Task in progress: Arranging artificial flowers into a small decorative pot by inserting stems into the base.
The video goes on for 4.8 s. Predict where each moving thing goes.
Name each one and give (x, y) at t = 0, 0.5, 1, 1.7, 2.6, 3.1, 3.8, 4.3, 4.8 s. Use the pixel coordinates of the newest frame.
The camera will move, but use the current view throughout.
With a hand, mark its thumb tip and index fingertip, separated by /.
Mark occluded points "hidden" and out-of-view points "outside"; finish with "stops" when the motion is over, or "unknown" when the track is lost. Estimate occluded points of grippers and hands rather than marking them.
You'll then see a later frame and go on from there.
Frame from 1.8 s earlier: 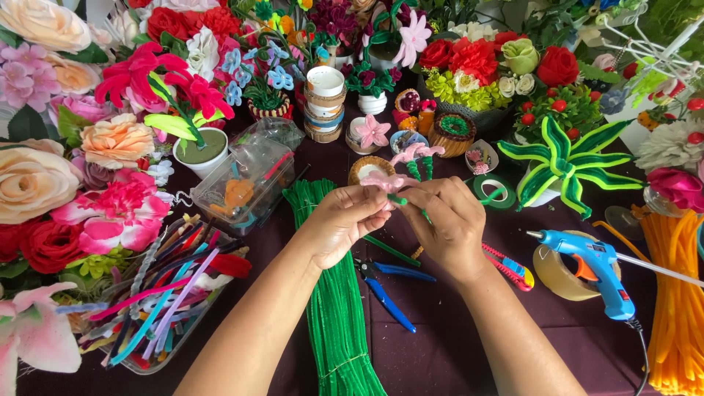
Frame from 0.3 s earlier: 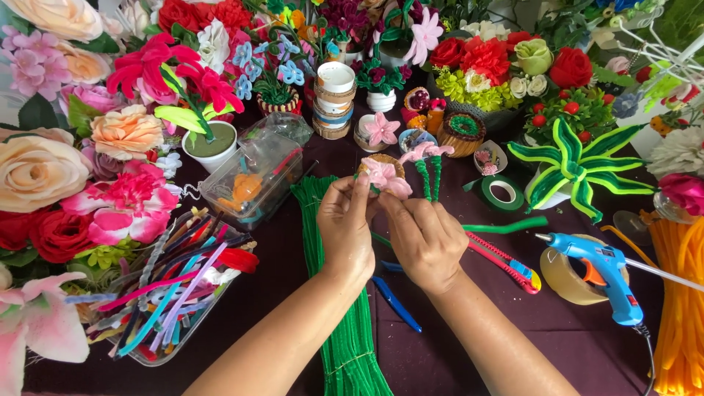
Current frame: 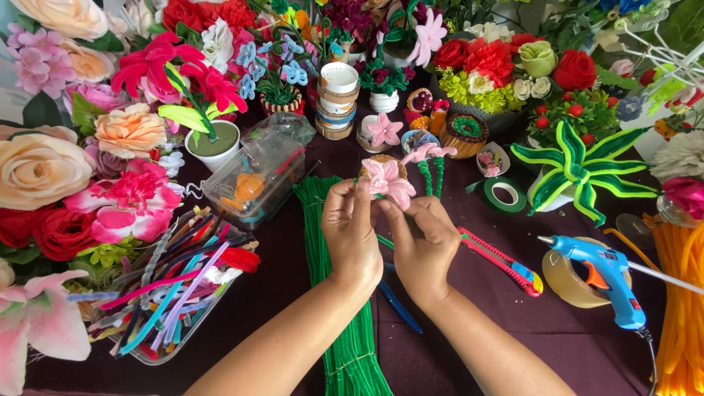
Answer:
pink pipe-cleaner flower with green stem: (386, 183) (403, 202) (399, 202) (404, 186) (396, 180) (407, 181) (402, 179) (397, 173) (406, 181)
left hand: (368, 181)/(368, 189) (398, 194)/(394, 191) (396, 197)/(391, 189) (399, 186)/(401, 188) (395, 189)/(399, 194) (421, 188)/(416, 187) (404, 191)/(402, 194) (397, 184)/(396, 189) (417, 190)/(412, 189)
right hand: (388, 201)/(393, 206) (407, 207)/(403, 194) (398, 214)/(401, 201) (403, 196)/(404, 196) (411, 197)/(407, 191) (412, 187)/(410, 203) (419, 191)/(415, 193) (415, 191)/(409, 188) (415, 191)/(414, 196)

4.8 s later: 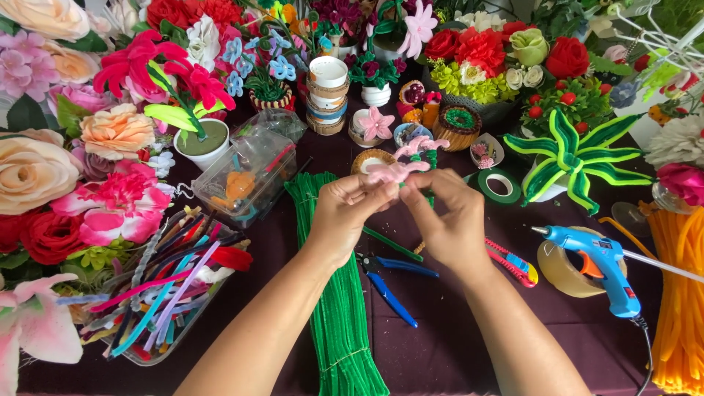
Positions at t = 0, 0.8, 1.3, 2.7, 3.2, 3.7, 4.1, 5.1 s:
pink pipe-cleaner flower with green stem: (395, 175) (390, 170) (386, 167) (393, 178) (391, 179) (385, 172) (381, 170) (386, 184)
left hand: (406, 183)/(402, 183) (398, 176)/(394, 178) (385, 180)/(386, 175) (393, 193)/(399, 173) (400, 192)/(398, 179) (385, 182)/(388, 183) (385, 174)/(393, 180) (395, 195)/(399, 170)
right hand: (404, 185)/(403, 189) (396, 187)/(402, 178) (399, 189)/(393, 188) (399, 194)/(392, 192) (388, 184)/(387, 193) (403, 185)/(399, 185) (391, 185)/(397, 180) (405, 180)/(406, 177)

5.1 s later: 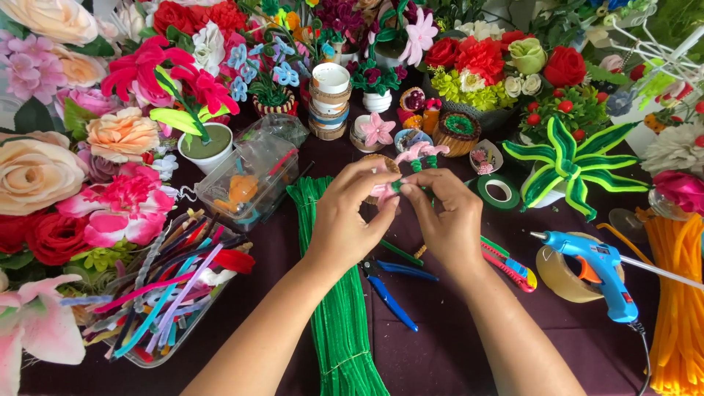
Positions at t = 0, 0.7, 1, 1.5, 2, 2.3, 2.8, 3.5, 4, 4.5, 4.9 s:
pink pipe-cleaner flower with green stem: (387, 189) (374, 186) (378, 195) (384, 214) (384, 212) (380, 198) (381, 198) (381, 210) (378, 215) (379, 213) (371, 206)
left hand: (396, 200)/(401, 175) (372, 188)/(374, 179) (374, 194)/(377, 190) (375, 212)/(375, 219) (387, 218)/(386, 214) (388, 202)/(391, 188) (375, 199)/(383, 190) (380, 212)/(375, 215) (383, 223)/(382, 203) (382, 222)/(389, 182) (378, 218)/(377, 170)
right hand: (406, 185)/(407, 182) (391, 194)/(393, 193) (394, 193)/(386, 196) (398, 203)/(395, 201) (401, 200)/(397, 198) (399, 196)/(397, 198) (396, 205)/(389, 200) (394, 204)/(391, 207) stops

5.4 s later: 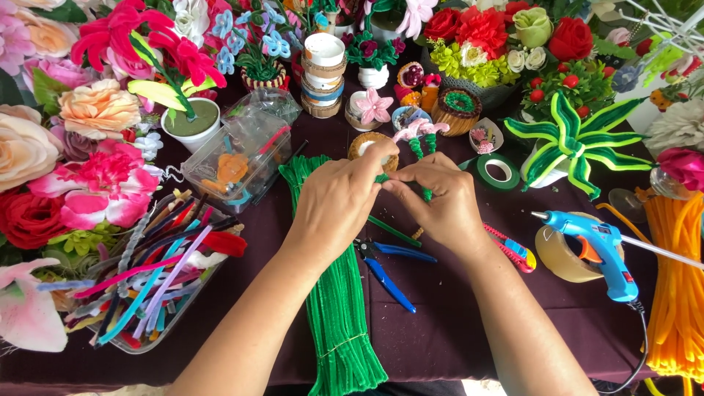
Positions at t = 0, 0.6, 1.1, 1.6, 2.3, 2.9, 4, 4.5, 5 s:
pink pipe-cleaner flower with green stem: (380, 177) (382, 159) (402, 141) (376, 150) (376, 152) (382, 162) (386, 162) (372, 148) (370, 147)
left hand: (374, 179)/(392, 150) (381, 179)/(407, 156) (416, 187)/(409, 165) (391, 148)/(396, 149) (386, 157)/(388, 172) (389, 166)/(396, 171) (387, 170)/(380, 182) (372, 157)/(388, 159) (367, 158)/(379, 160)
right hand: (388, 182)/(389, 179) (390, 184)/(388, 177) (415, 162)/(420, 156) (397, 171)/(398, 168) (398, 166)/(397, 168) (411, 160)/(401, 166) (437, 157)/(401, 158) (593, 256)/(626, 264) (606, 255)/(600, 275)

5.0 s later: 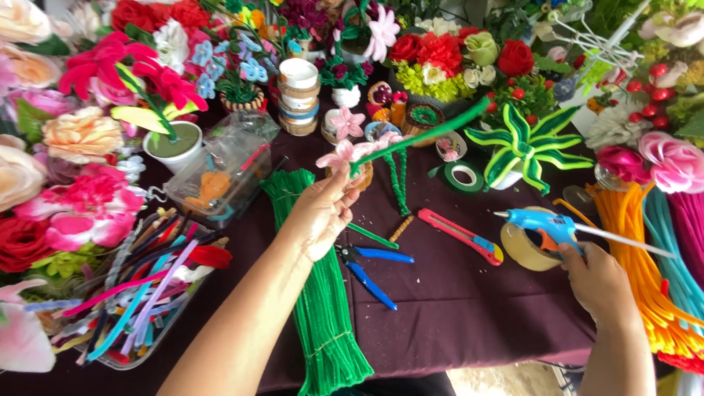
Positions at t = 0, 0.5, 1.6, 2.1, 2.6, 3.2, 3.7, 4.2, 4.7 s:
pink pipe-cleaner flower with green stem: (347, 158) (348, 160) (339, 154) (338, 155) (339, 155) (338, 154) (338, 154) (340, 155) (331, 147)
blue hot glue gun: (550, 229) (587, 234) (409, 207) (410, 209) (409, 210) (413, 209) (415, 210) (416, 210) (554, 226)
left hand: (344, 168)/(355, 171) (346, 169)/(352, 170) (338, 163)/(349, 171) (336, 162)/(348, 171) (337, 163)/(348, 174) (338, 162)/(352, 173) (338, 162)/(352, 171) (339, 162)/(352, 173) (333, 160)/(335, 163)
right hand: (564, 245)/(562, 264) (591, 267)/(570, 252) (400, 241)/(406, 208) (401, 245)/(411, 209) (401, 246)/(410, 208) (406, 245)/(419, 202) (408, 244)/(422, 201) (408, 244)/(410, 219) (561, 249)/(534, 251)

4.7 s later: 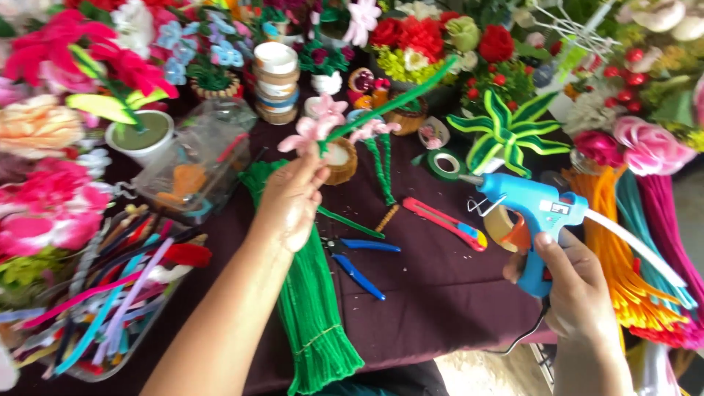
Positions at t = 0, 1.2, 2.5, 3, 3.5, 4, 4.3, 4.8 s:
pink pipe-cleaner flower with green stem: (313, 136) (315, 141) (316, 145) (319, 146) (322, 147) (322, 144) (322, 143) (332, 148)
blue hot glue gun: (537, 211) (491, 217) (468, 202) stops
left hand: (316, 150)/(318, 152) (318, 149)/(328, 160) (321, 154)/(336, 162) (326, 151)/(337, 157) (324, 153)/(338, 159) (321, 153)/(336, 157) (321, 155)/(334, 160) (334, 158)/(341, 166)
right hand: (544, 234)/(518, 237) (481, 232)/(501, 236) (341, 148)/(332, 144) (357, 155)/(337, 156) (341, 157)/(337, 151) (336, 161)/(339, 143) (329, 161)/(332, 144) (334, 164)/(341, 153)

